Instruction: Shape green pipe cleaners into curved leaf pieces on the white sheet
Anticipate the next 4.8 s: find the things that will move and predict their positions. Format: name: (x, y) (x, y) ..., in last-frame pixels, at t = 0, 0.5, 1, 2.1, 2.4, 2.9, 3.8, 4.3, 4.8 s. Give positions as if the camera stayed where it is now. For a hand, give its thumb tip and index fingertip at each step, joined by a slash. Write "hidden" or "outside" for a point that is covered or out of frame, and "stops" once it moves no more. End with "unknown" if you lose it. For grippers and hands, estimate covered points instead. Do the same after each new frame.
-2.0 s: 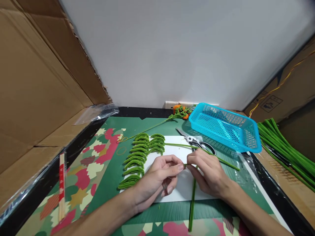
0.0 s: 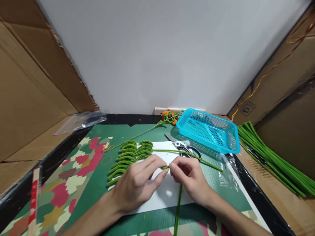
short green pipe cleaner piece: (166, 168) (168, 169) (170, 163) (170, 163) (174, 162) hidden hidden (172, 170) (170, 169)
left hand: (164, 170)/(168, 171) (166, 171)/(163, 177) (170, 158)/(167, 171) (170, 157)/(167, 171) (174, 162)/(168, 169) (168, 171)/(167, 177) (177, 167)/(169, 172) (174, 172)/(170, 178) (173, 169)/(167, 178)
right hand: (169, 166)/(174, 178) (169, 169)/(171, 180) (175, 164)/(174, 170) (176, 164)/(172, 170) (179, 165)/(173, 167) (171, 164)/(174, 176) (173, 164)/(177, 173) (171, 167)/(175, 175) (173, 168)/(173, 173)

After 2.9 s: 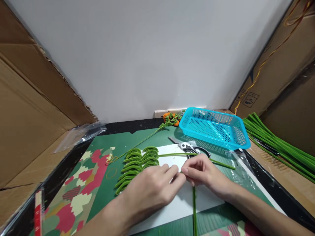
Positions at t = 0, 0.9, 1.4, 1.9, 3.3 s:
left hand: (179, 178)/(179, 185) (188, 172)/(180, 179) (185, 178)/(181, 184) (183, 174)/(178, 184) (178, 181)/(180, 184)
right hand: (181, 170)/(186, 181) (183, 170)/(188, 178) (181, 173)/(186, 181) (183, 173)/(184, 179) (191, 153)/(191, 154)

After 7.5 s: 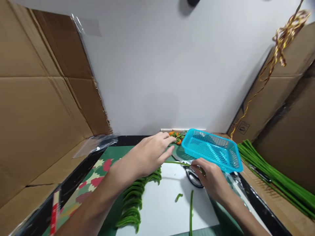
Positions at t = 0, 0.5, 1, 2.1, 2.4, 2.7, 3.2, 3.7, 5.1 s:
long green pipe cleaner: (198, 167) (199, 111) (185, 99) (198, 127) (195, 130) (189, 129) (192, 128) (197, 135) (196, 136)
left hand: (172, 148)/(175, 145) (171, 133)/(171, 144) (201, 148)/(205, 162) (207, 167)/(204, 166) (205, 165)/(204, 165) (202, 160)/(199, 160) (204, 164)/(199, 165) (209, 175)/(203, 176) (209, 175)/(203, 175)
right hand: (191, 165)/(190, 169) (205, 112)/(200, 107) (193, 109)/(190, 104) (203, 105)/(202, 100) (199, 106)/(203, 102) (189, 109)/(192, 107) (197, 102)/(188, 106) (199, 103)/(190, 108) (197, 105)/(194, 105)

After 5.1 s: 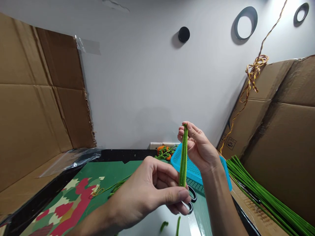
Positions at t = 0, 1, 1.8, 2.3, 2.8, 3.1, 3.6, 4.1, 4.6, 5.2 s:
long green pipe cleaner: (184, 155) (162, 166) (152, 145) (157, 167) (181, 159) (189, 181) (190, 215) (185, 225) (184, 219) (179, 206)
left hand: (195, 201)/(190, 200) (176, 154)/(179, 164) (151, 139)/(149, 148) (158, 146)/(162, 150) (174, 155)/(180, 159) (185, 175)/(186, 183) (184, 208)/(185, 220) (180, 214)/(180, 226) (180, 210)/(180, 225) (176, 204)/(175, 214)
right hand: (186, 124)/(184, 123) (177, 136)/(177, 133) (165, 164)/(160, 161) (150, 167)/(168, 175) (183, 153)/(185, 159) (188, 180)/(188, 192) (186, 210)/(192, 224) (185, 229)/outside (184, 220)/(185, 233) (185, 210)/(178, 207)

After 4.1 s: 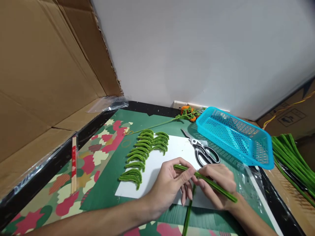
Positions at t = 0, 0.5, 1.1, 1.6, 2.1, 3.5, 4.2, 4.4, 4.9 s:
long green pipe cleaner: (201, 176) (200, 172) (196, 160) (194, 158) (191, 161) (191, 171) (193, 161) (193, 161) (194, 168)
left hand: (198, 168)/(194, 174) (198, 165)/(194, 174) (194, 158)/(190, 165) (194, 158)/(189, 162) (192, 163)/(187, 166) (197, 175)/(187, 174) (198, 163)/(190, 166) (196, 163)/(191, 162) (197, 168)/(195, 167)
right hand: (200, 179)/(200, 185) (200, 172)/(199, 181) (202, 165)/(195, 161) (200, 160)/(198, 163) (201, 173)/(193, 175) (192, 178)/(200, 187) (199, 168)/(193, 161) (200, 166)/(194, 161) (201, 171)/(196, 170)

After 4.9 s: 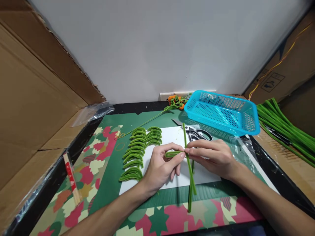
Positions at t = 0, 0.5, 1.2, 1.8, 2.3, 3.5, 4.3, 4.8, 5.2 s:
long green pipe cleaner: (186, 153) (186, 153) (185, 147) (186, 152) (185, 148) (189, 144) (187, 140) (181, 147) (178, 151)
left hand: (188, 153)/(188, 152) (187, 154)/(190, 155) (183, 150)/(186, 152) (182, 155)/(189, 156) (184, 149)/(187, 153) (180, 147)/(181, 154) (173, 139)/(172, 144) (179, 142)/(174, 144) (179, 145)/(178, 156)
right hand: (192, 154)/(187, 154) (196, 151)/(186, 153) (191, 146)/(190, 148) (185, 151)/(188, 157) (193, 149)/(185, 147) (188, 140)/(191, 153) (188, 142)/(187, 147) (178, 152)/(178, 156) (178, 156)/(177, 161)

